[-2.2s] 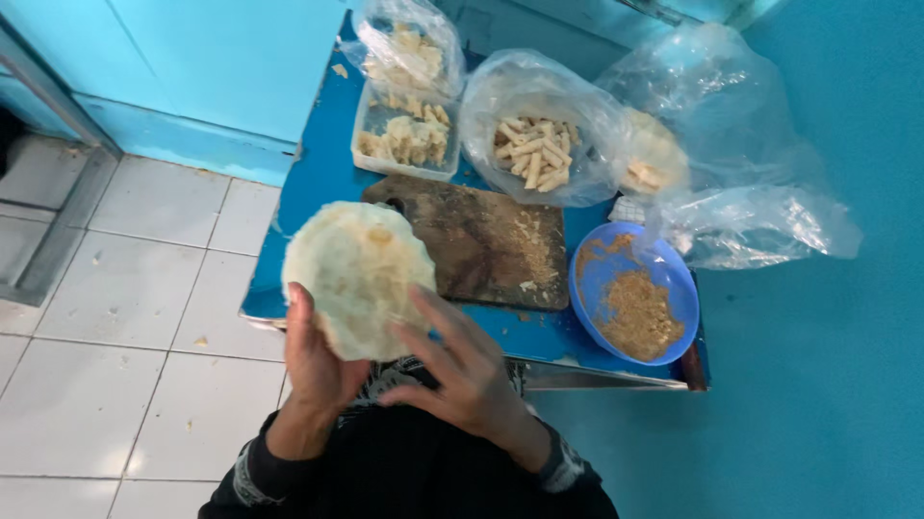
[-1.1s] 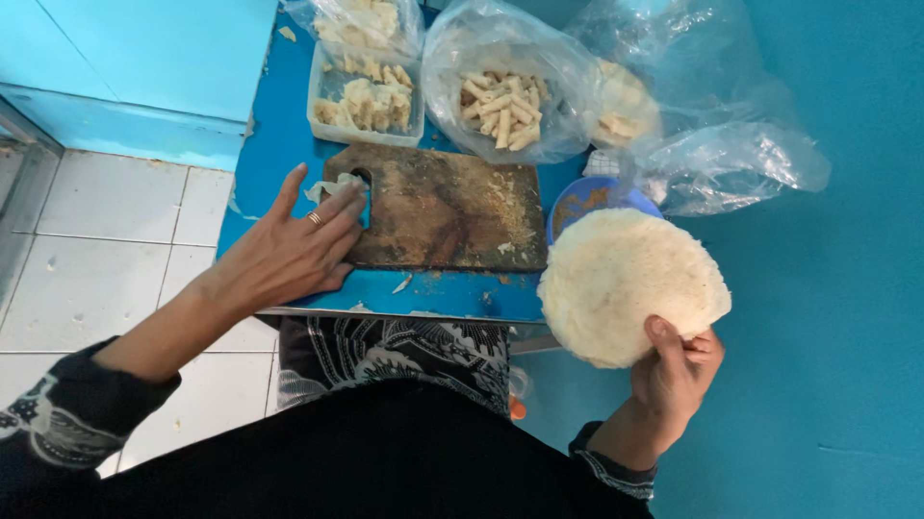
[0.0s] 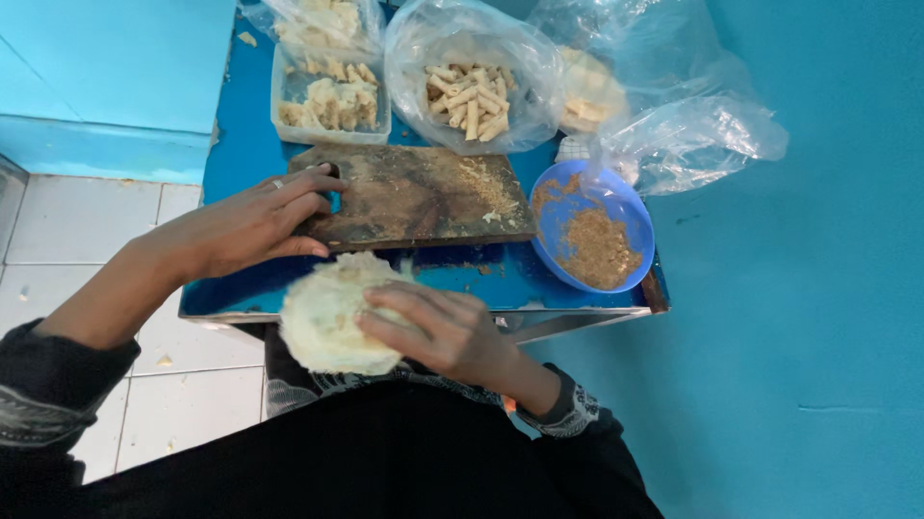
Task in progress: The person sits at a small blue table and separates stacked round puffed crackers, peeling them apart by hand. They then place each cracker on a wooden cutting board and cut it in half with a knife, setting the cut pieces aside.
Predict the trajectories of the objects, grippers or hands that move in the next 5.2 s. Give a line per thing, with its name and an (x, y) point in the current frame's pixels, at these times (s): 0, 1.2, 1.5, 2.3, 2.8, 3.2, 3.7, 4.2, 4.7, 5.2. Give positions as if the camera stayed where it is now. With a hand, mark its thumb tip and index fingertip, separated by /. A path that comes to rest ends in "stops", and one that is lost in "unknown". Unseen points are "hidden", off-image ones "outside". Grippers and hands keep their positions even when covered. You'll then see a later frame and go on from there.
stack of round wrappers: (346, 313) (503, 283) (509, 295) (530, 281) (474, 217) (349, 215) (378, 198) (465, 202) (518, 197) (369, 197)
stack of round wrappers: hidden hidden hidden hidden hidden hidden hidden (280, 206) (267, 227) (267, 227)
left hand: (325, 258)/(320, 219) (328, 258)/(331, 219) (329, 256)/(326, 221) (332, 269)/(334, 219) (338, 274)/(353, 235) (285, 216)/(344, 194) (362, 216)/(392, 205) (214, 225)/(251, 207) (286, 225)/(247, 174) (284, 199)/(355, 175)
right hand: (397, 330)/(375, 316) (549, 280)/(525, 268) (549, 295)/(529, 282) (585, 280)/(566, 261) (522, 233)/(527, 209) (393, 283)/(379, 249) (413, 210)/(406, 192) (508, 181)/(500, 160) (565, 186)/(559, 170) (408, 223)/(401, 193)

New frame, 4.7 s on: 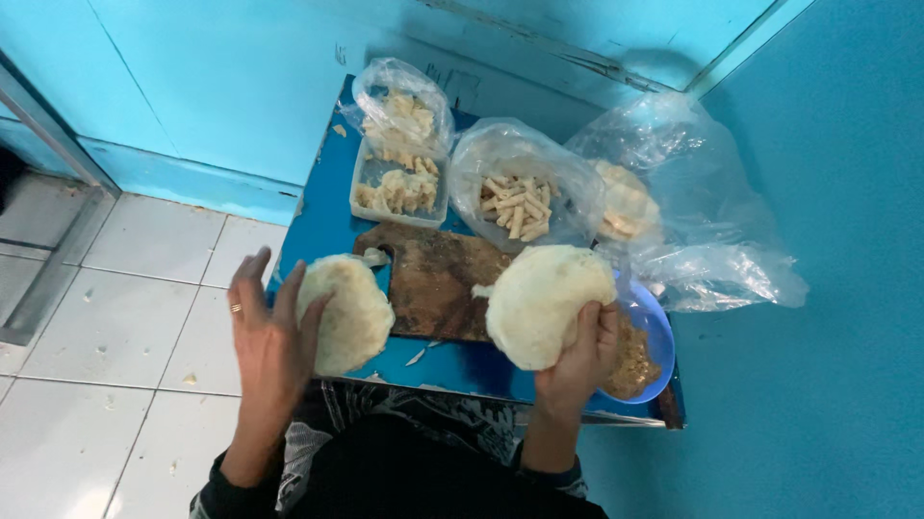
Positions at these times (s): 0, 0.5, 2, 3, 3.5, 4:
stack of round wrappers: (549, 304) (415, 287) (457, 308) (411, 317) (423, 323) (417, 329)
left hand: (339, 304)/(317, 255) (342, 278)/(405, 263) (429, 356)/(446, 307) (415, 338)/(401, 311) (416, 340)/(409, 323) (430, 361)/(409, 328)
right hand: (594, 302)/(590, 286) (445, 318)/(444, 292) (445, 330)/(458, 321) (431, 329)/(448, 316) (448, 318)/(457, 297) (429, 328)/(443, 310)

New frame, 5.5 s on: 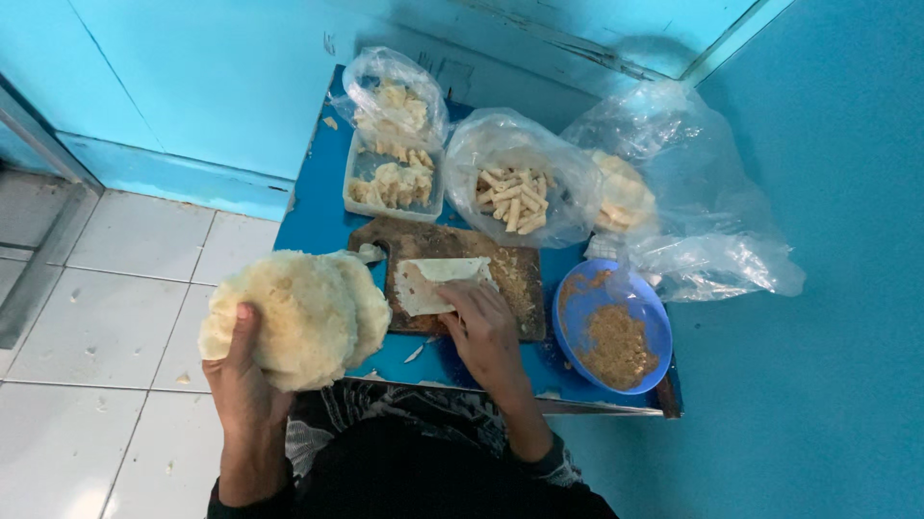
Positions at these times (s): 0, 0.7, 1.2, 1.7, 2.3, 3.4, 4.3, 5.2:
stack of round wrappers: (282, 320) (275, 324) (276, 325) (312, 318) (373, 305) (392, 301) (395, 323) (331, 317)
left hand: (247, 310)/(250, 289) (238, 315)/(243, 293) (241, 316)/(248, 295) (271, 300)/(288, 278) (324, 304)/(360, 284) (410, 340)/(371, 301) (391, 323)/(384, 305) (290, 310)/(298, 286)
right hand: (444, 315)/(442, 290) (465, 309)/(457, 280) (421, 333)/(423, 322) (439, 346)/(444, 331) (383, 372)/(392, 332) (423, 318)/(417, 317) (413, 316)/(418, 301) (511, 293)/(485, 283)

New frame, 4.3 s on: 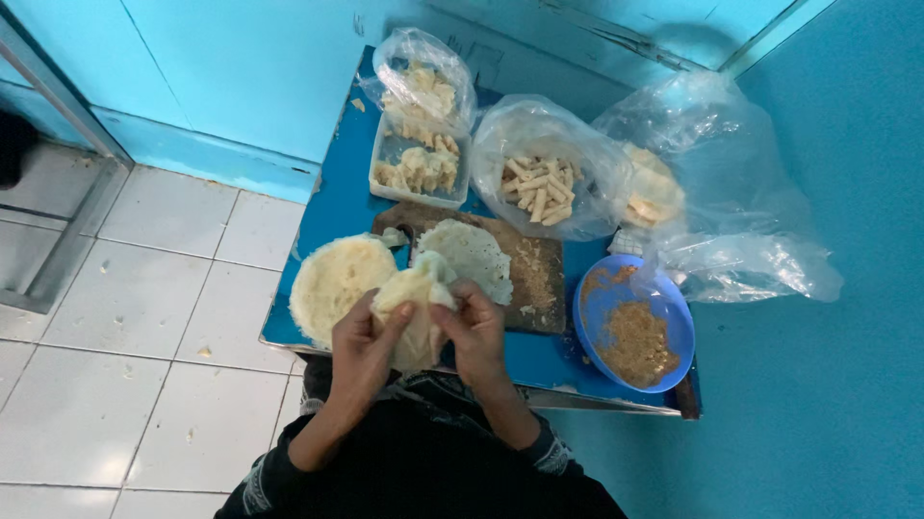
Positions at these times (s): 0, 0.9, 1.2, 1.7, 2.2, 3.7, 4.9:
stack of round wrappers: (414, 308) (352, 299) (305, 293) (320, 294) (329, 295) (399, 288) (346, 298)
thin round wrapper: hidden (488, 304) (587, 259) (462, 255) (456, 269) (464, 263) hidden
left hand: (410, 309)/(404, 290) (312, 291)/(321, 267) (267, 287)/(279, 264) (289, 287)/(300, 267) (294, 289)/(307, 269) (398, 314)/(393, 284) (319, 294)/(325, 276)
right hand: (432, 303)/(438, 288) (532, 285)/(505, 274) (589, 268)/(603, 242) (471, 296)/(464, 288) (477, 284)/(469, 269) (431, 328)/(440, 294) (469, 294)/(451, 273)

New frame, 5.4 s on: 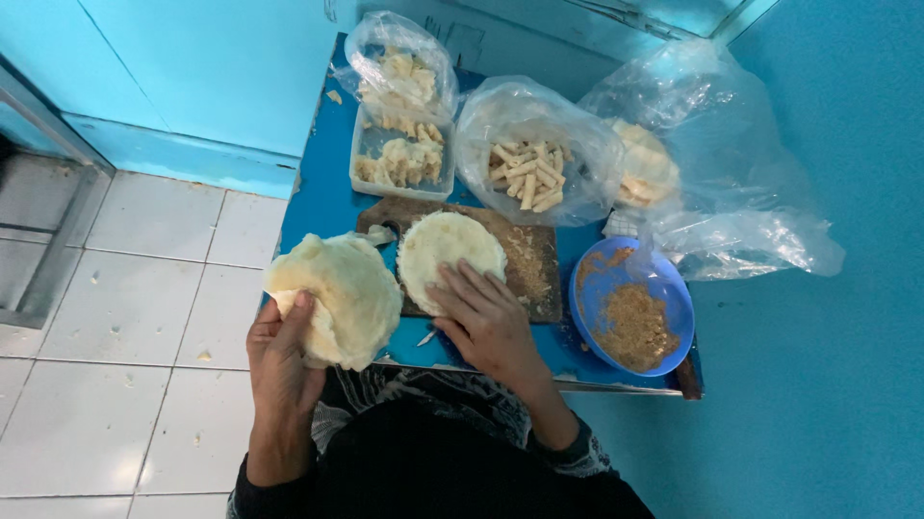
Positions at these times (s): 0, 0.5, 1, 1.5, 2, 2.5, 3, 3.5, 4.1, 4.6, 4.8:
stack of round wrappers: (333, 300) (388, 299) (405, 300) (349, 311) (311, 316) (309, 317) (311, 318) (313, 315) (314, 316) (313, 313) (340, 310)
thin round wrapper: hidden hidden (453, 288) (503, 289) (457, 258) stops
left hand: (302, 297)/(310, 276) (384, 309)/(381, 289) (379, 318)/(382, 296) (302, 298)/(295, 301) (287, 304)/(282, 311) (286, 306)/(281, 311) (289, 308)/(283, 312) (292, 307)/(286, 309) (293, 307)/(286, 308) (286, 302)/(283, 301) (322, 307)/(325, 286)
right hand: (440, 320)/(432, 288) (419, 303)/(423, 286) (472, 278)/(458, 249) (546, 272)/(519, 258) (458, 286)/(456, 270) (438, 294)/(439, 284) (504, 268)/(500, 239) (459, 290)/(464, 281) (457, 306)/(457, 297) (455, 314)/(444, 305) (449, 322)/(450, 303)

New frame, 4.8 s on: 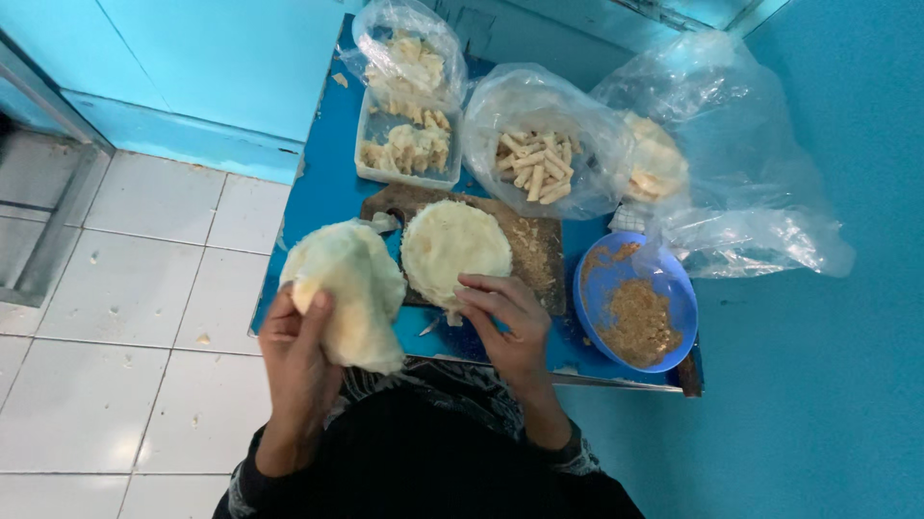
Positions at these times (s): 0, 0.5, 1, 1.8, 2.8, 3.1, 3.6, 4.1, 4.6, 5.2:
stack of round wrappers: (344, 298) (408, 291) (412, 282) (407, 293) (364, 302) (308, 294) (316, 298) (312, 298) (314, 299) (363, 302)
thin round wrapper: hidden hidden hidden (438, 285) (444, 305) (528, 303) (456, 252) stops
left hand: (326, 295)/(329, 274) (401, 308)/(411, 296) (439, 327)/(422, 309) (391, 312)/(390, 298) (324, 299)/(327, 289) (250, 291)/(259, 288) (265, 293)/(270, 288) (261, 295)/(267, 291) (266, 296)/(272, 291) (322, 289)/(334, 277)
right hand: (453, 314)/(455, 295) (420, 334)/(434, 300) (443, 308)/(434, 294) (453, 289)/(456, 290) (484, 284)/(463, 271) (575, 283)/(553, 267) (454, 273)/(447, 260) (462, 270)/(466, 256) (452, 302)/(458, 281) (459, 290)/(463, 284)

